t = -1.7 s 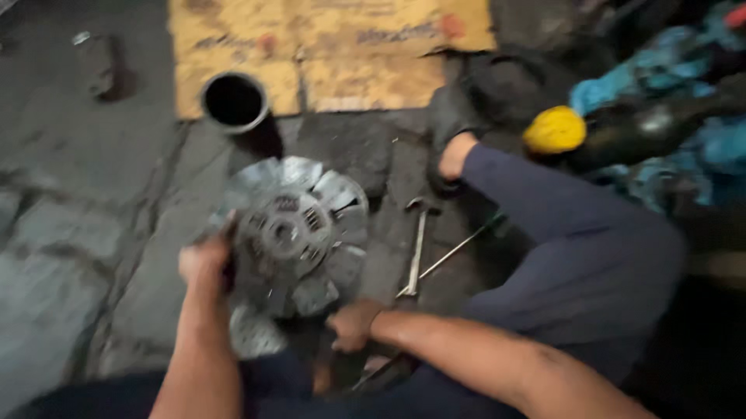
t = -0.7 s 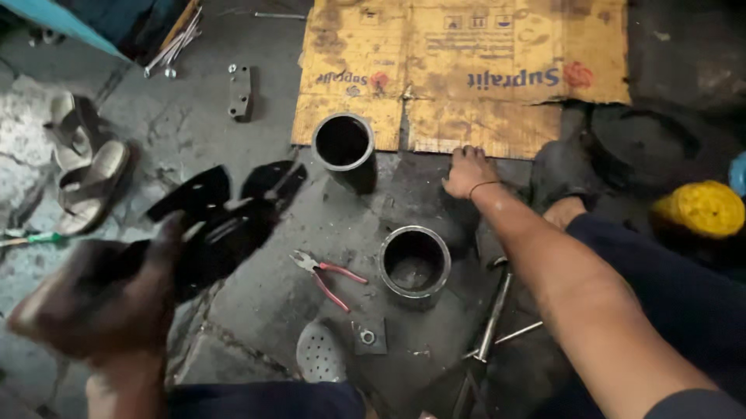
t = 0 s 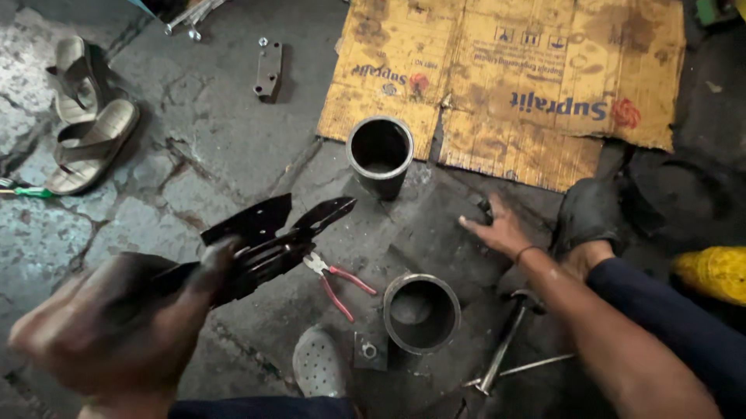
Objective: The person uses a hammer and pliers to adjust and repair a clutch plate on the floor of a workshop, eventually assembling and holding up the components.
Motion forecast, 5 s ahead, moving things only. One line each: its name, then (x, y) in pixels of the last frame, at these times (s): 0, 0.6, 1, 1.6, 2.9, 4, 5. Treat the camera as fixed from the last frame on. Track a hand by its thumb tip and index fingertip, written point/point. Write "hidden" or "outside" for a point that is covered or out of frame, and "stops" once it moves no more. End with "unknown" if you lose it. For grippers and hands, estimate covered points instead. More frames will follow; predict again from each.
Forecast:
clutch plate: (245, 256) (236, 262) (249, 264) (275, 264) (222, 333) (395, 295) (383, 319)
dark rectangular metal block: (445, 227) (442, 225) (463, 232) (496, 203) (395, 340) outside outside
left hand: (211, 255)/(160, 270) (206, 288)/(192, 279) (208, 298)/(211, 283) (241, 255)/(196, 265) (196, 293)/(132, 304) (323, 269)/(324, 271) (366, 314)/(276, 248)
right hand: (466, 219)/(486, 194) (428, 239)/(473, 188) (426, 255)/(449, 187) (496, 228)/(543, 159) (446, 309)/(448, 307) (492, 330)/(480, 295) (449, 334)/(486, 310)

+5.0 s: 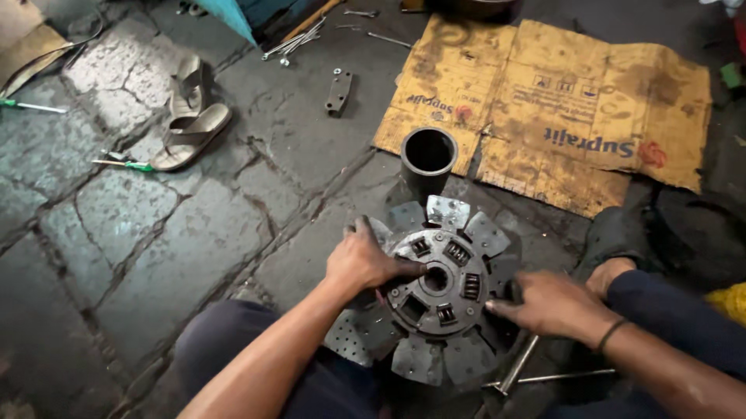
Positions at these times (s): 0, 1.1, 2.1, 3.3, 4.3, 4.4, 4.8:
clutch plate: (434, 285) (419, 278) (416, 272) (417, 275) (403, 274) (400, 276) (398, 280)
steel claw hammer: (520, 358) (520, 358) (623, 249) (537, 317) (540, 288) (533, 289) (525, 288)
left hand: (423, 270)/(354, 215) (376, 238)/(352, 264) (374, 230)/(351, 239) (377, 232)/(352, 239) (360, 233)/(340, 248) (358, 233)/(339, 246) (360, 238)/(343, 254)
right hand: (490, 308)/(525, 298) (535, 341)/(552, 343) (604, 276)/(601, 263) (524, 340)/(539, 333) (548, 306)/(555, 322) (543, 308)/(551, 314) (535, 302)/(544, 323)

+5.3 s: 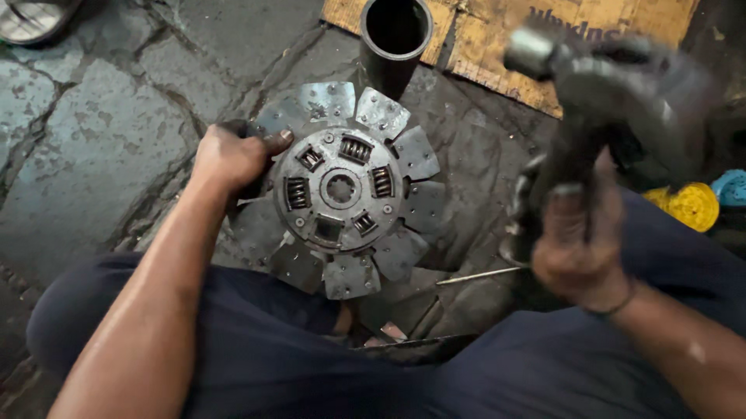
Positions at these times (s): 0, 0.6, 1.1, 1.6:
steel claw hammer: (583, 128) (461, 185) (476, 154) (661, 156)
right hand: (507, 195)/(502, 194) (457, 210)/(471, 208) (467, 202)/(468, 175) (571, 191)/(567, 194)

